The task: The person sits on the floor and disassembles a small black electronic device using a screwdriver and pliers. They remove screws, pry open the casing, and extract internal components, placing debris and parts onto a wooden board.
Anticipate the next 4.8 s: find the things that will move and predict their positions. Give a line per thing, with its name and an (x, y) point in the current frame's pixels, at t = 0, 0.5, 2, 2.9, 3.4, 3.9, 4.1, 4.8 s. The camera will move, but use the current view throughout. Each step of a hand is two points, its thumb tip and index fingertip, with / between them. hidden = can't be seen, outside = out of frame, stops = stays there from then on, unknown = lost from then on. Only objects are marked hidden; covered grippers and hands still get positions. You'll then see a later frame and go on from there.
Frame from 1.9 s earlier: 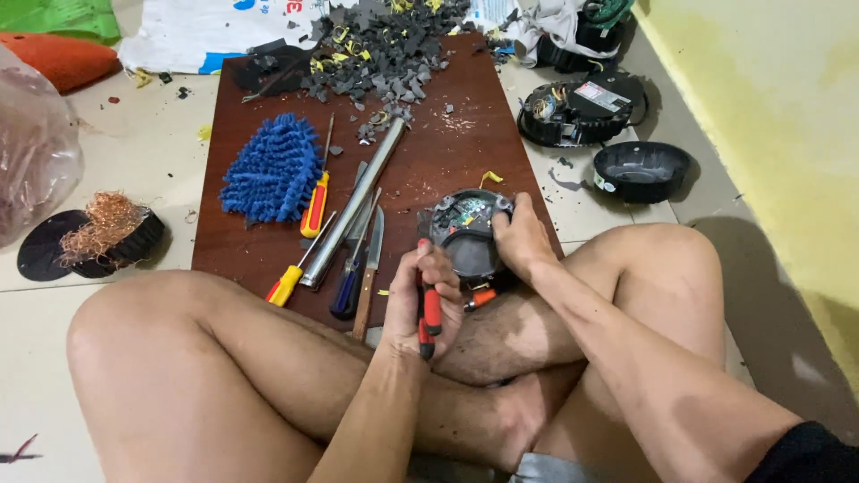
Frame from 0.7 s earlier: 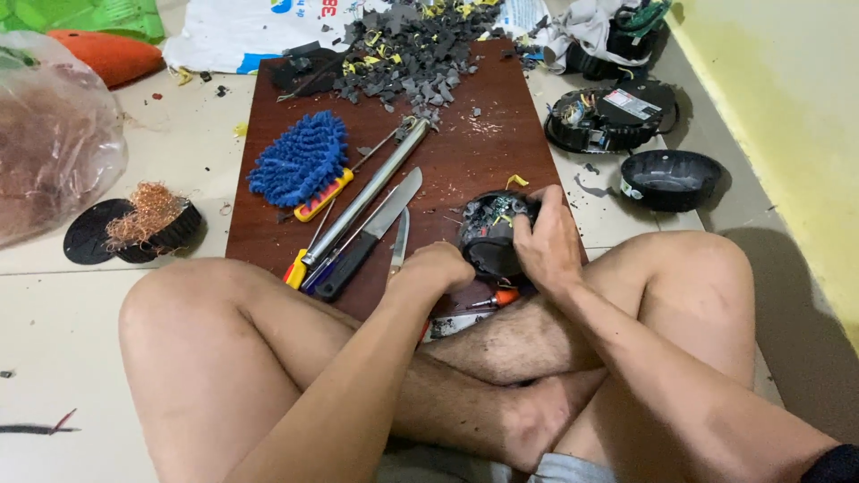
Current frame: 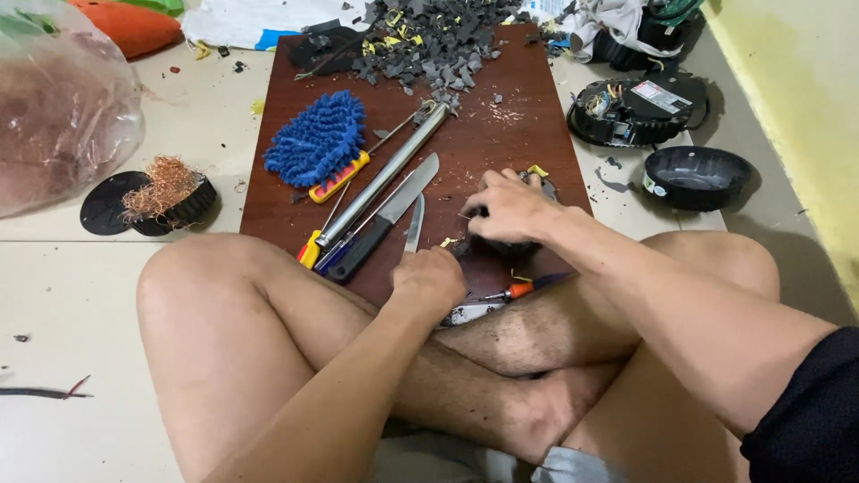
round black electronic device: (513, 228) (508, 233) (536, 231) (549, 219) stops
red and black pliers: (454, 251) (426, 262) (496, 275) (422, 278) (386, 232) (367, 257) stops
small black coil core: hidden hidden hidden (506, 229) (511, 221) (467, 263) (473, 271) (438, 249)
left hand: (439, 260)/(437, 274) (432, 266)/(421, 246) (506, 235)/(511, 249) (462, 274)/(441, 289) (399, 239)/(378, 230) (464, 273)/(458, 263) (464, 280)/(461, 273) (429, 258)/(430, 249)
right hand: (478, 224)/(469, 217) (490, 205)/(492, 206) (548, 210)/(568, 192) (503, 241)/(493, 236) (523, 215)/(512, 209) (471, 268)/(461, 262) (485, 263)/(480, 271) (609, 171)/(615, 179)

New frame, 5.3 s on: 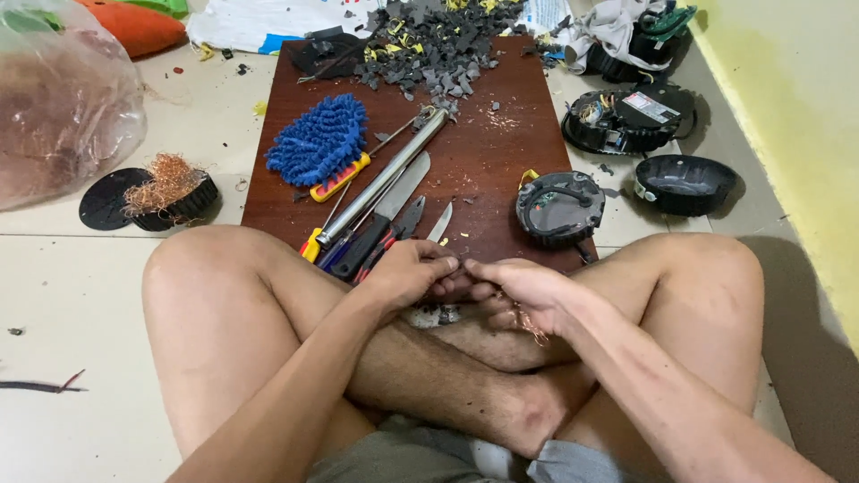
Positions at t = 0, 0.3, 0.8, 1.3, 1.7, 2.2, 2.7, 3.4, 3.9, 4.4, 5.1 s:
small bundle of copper wire: (526, 319) (604, 252) (495, 266) (581, 240) (479, 265) (570, 226) (459, 261) (513, 234) (498, 262) (492, 277) (500, 269)
small black coil core: (460, 266) (411, 227) (453, 263) (430, 239) (449, 248) (419, 236) (441, 243) (439, 238) (447, 238) hidden hidden
left hand: (452, 263)/(453, 262) (398, 214)/(406, 222) (449, 255)/(446, 250) (422, 235)/(424, 235) (442, 249)/(445, 251) (411, 230)/(413, 234) (434, 245)/(435, 243) (430, 241)/(435, 237) (439, 242)/(448, 229) (438, 254)/(444, 268) (437, 237)/(437, 243)
right hand: (461, 263)/(466, 282) (614, 193)/(629, 203) (469, 227)/(481, 239) (594, 189)/(613, 198) (489, 206)/(483, 216) (606, 163)/(619, 181) (443, 243)/(439, 252) (557, 160)/(542, 178) (466, 233)/(481, 235) (462, 255)/(464, 250) (485, 242)/(483, 241)

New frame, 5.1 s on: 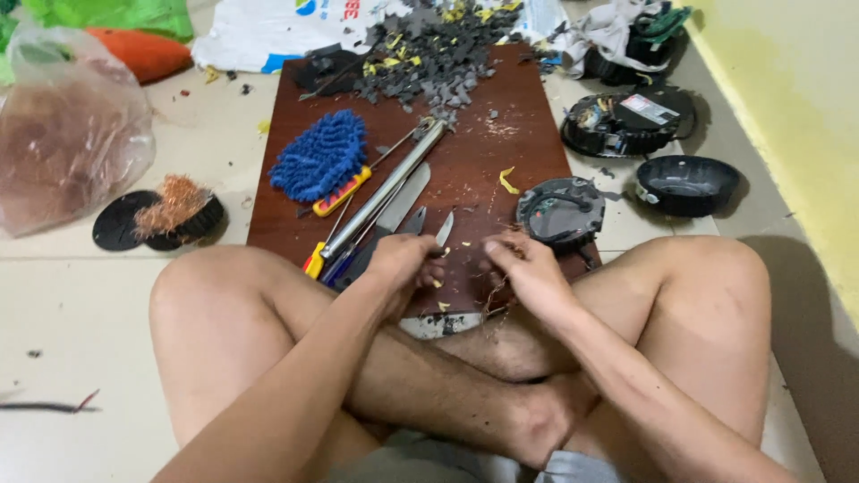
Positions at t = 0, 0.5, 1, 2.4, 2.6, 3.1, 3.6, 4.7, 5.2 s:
small bundle of copper wire: (499, 275) (552, 250) (475, 263) hidden hidden hidden hidden hidden (233, 165)
left hand: (435, 245)/(437, 251) (538, 131)/(531, 138) (460, 231)/(468, 250) (484, 264)/(494, 262) (483, 244)/(515, 254) (431, 206)/(485, 231) (452, 232)/(497, 256) (143, 174)/(166, 178) (255, 149)/(279, 163)
right hand: (483, 249)/(481, 248) (591, 209)/(546, 233) (482, 223)/(490, 250) (452, 267)/(433, 275) (477, 224)/(476, 249) (433, 249)/(438, 259) (462, 218)/(462, 275) (464, 211)/(464, 224) (565, 202)/(611, 199)

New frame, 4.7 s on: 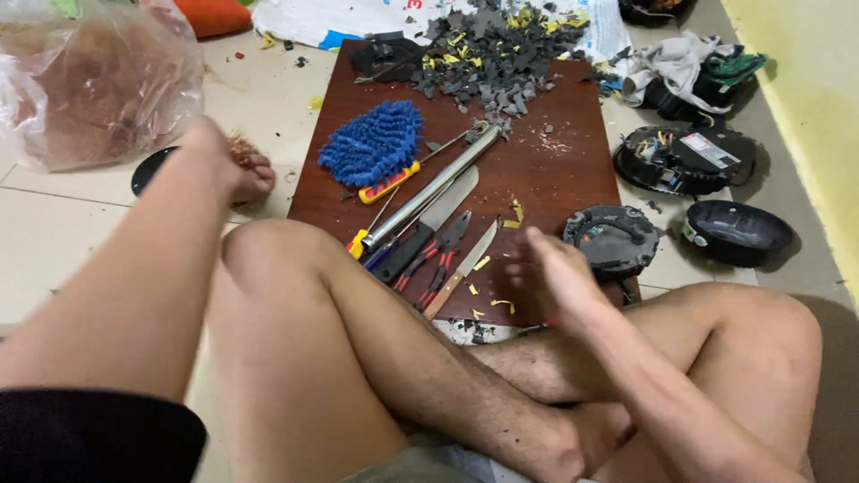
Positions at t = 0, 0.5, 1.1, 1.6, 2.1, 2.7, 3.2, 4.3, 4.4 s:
round black electronic device: (611, 240) (616, 247) (588, 252) (582, 258) (577, 257) (572, 264) stops
blue-handled screwdriver: (385, 251) (385, 251) (385, 251) (387, 231) (400, 238) (519, 294) (566, 286) hidden hidden
yellow-handled screwdriver: (357, 243) (357, 243) (357, 243) (336, 219) (348, 221) stops
silver metal tube: (432, 185) (432, 185) (432, 185) (441, 177) (452, 184) stops
large black-handled knife: (428, 224) (428, 224) (428, 224) (429, 216) (448, 227) stops
left hand: (216, 134)/(237, 142) (339, 129)/(352, 147) (448, 269)/(443, 254) (408, 240)/(368, 221) (389, 212)/(378, 225) (497, 313)/(508, 310) (555, 326)/(548, 320) (522, 294)/(514, 297) (538, 300)/(533, 300)
right hand: (531, 227)/(524, 239) (628, 234)/(671, 239) (588, 262)/(619, 231) (587, 265)/(611, 228) (584, 214)/(625, 232) (572, 258)/(597, 232) (569, 261)/(595, 233) (573, 262)/(601, 235) (559, 265)/(588, 236)

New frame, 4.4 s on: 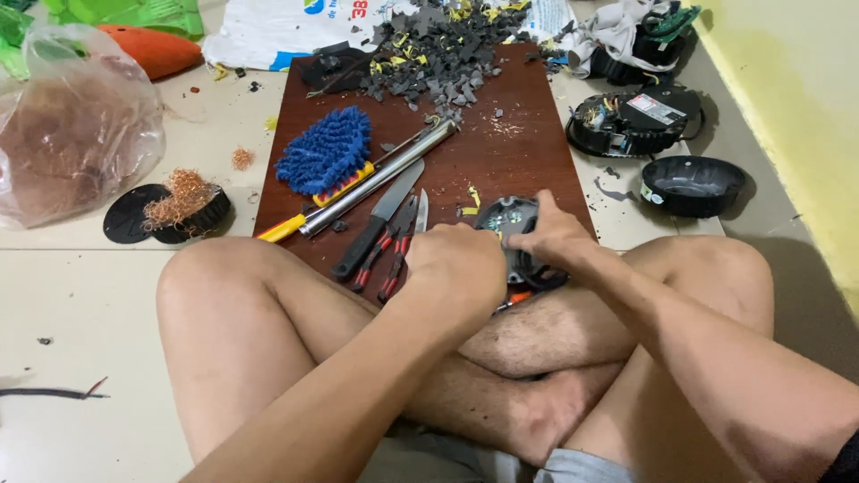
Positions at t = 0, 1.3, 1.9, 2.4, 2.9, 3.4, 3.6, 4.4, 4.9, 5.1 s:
round black electronic device: (521, 237) (518, 235) (521, 236) (522, 236) (514, 240) (514, 239) (515, 240) (502, 245) stops
blue-handled screwdriver: hidden hidden (475, 269) (473, 275) (476, 268) (469, 264) (467, 273) (458, 272) (436, 266) (442, 264)
black plastic fragment: hidden hidden hidden hidden hidden hidden hidden (484, 228) (503, 201) (589, 168)
left hand: (469, 273)/(471, 274) (461, 274)/(458, 269) (476, 298)/(477, 291) (462, 301)/(469, 293) (457, 305)/(464, 301) (466, 288)/(473, 281) (455, 313)/(464, 293) (456, 287)/(462, 280) (429, 265)/(435, 261) (436, 270)/(441, 266)
right hand: (509, 239)/(536, 207) (510, 240)/(529, 203) (526, 230)/(558, 205) (520, 238)/(546, 207) (513, 240)/(546, 211) (513, 231)/(549, 211) (511, 234)/(548, 208) (500, 237)/(499, 234) (494, 213)/(496, 207) (569, 172)/(578, 174)

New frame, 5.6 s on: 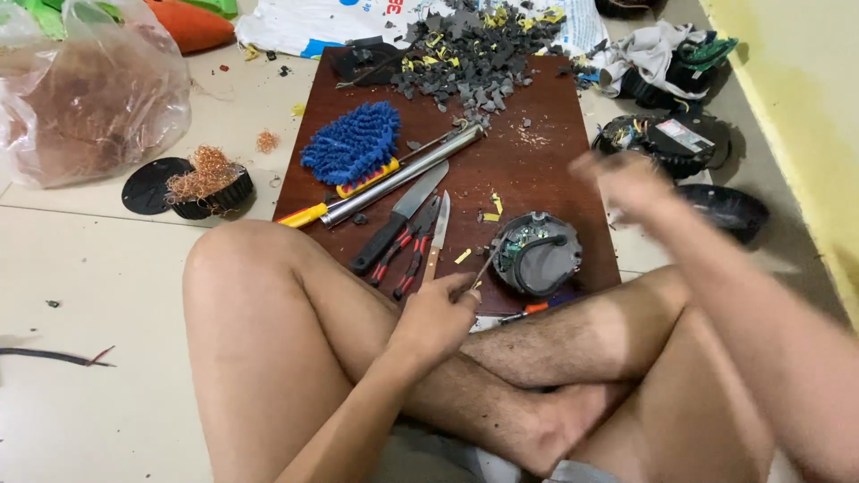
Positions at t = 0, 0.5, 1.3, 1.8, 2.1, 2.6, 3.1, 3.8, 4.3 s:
round black electronic device: (536, 255) (534, 259) (539, 262) (540, 258) (527, 271) (512, 273) (515, 274) (530, 280) (520, 275)
blue-handled screwdriver: (476, 279) (491, 275) (488, 286) (487, 284) (473, 284) (464, 286) (462, 285) (451, 284) (443, 284)
left hand: (474, 296)/(476, 283) (461, 301)/(465, 303) (465, 317)/(466, 315) (464, 321)/(470, 316) (448, 288)/(440, 292) (429, 272)/(432, 276) (441, 286)/(432, 286) (475, 285)/(468, 278) (433, 298)/(439, 288)
right hand: (574, 153)/(603, 168) (519, 277)/(551, 212) (529, 274)/(544, 214) (529, 274)/(545, 214) (525, 296)/(517, 223) (526, 292)/(482, 228) (525, 296)/(497, 229) (527, 303)/(503, 232) (532, 297)/(501, 230)

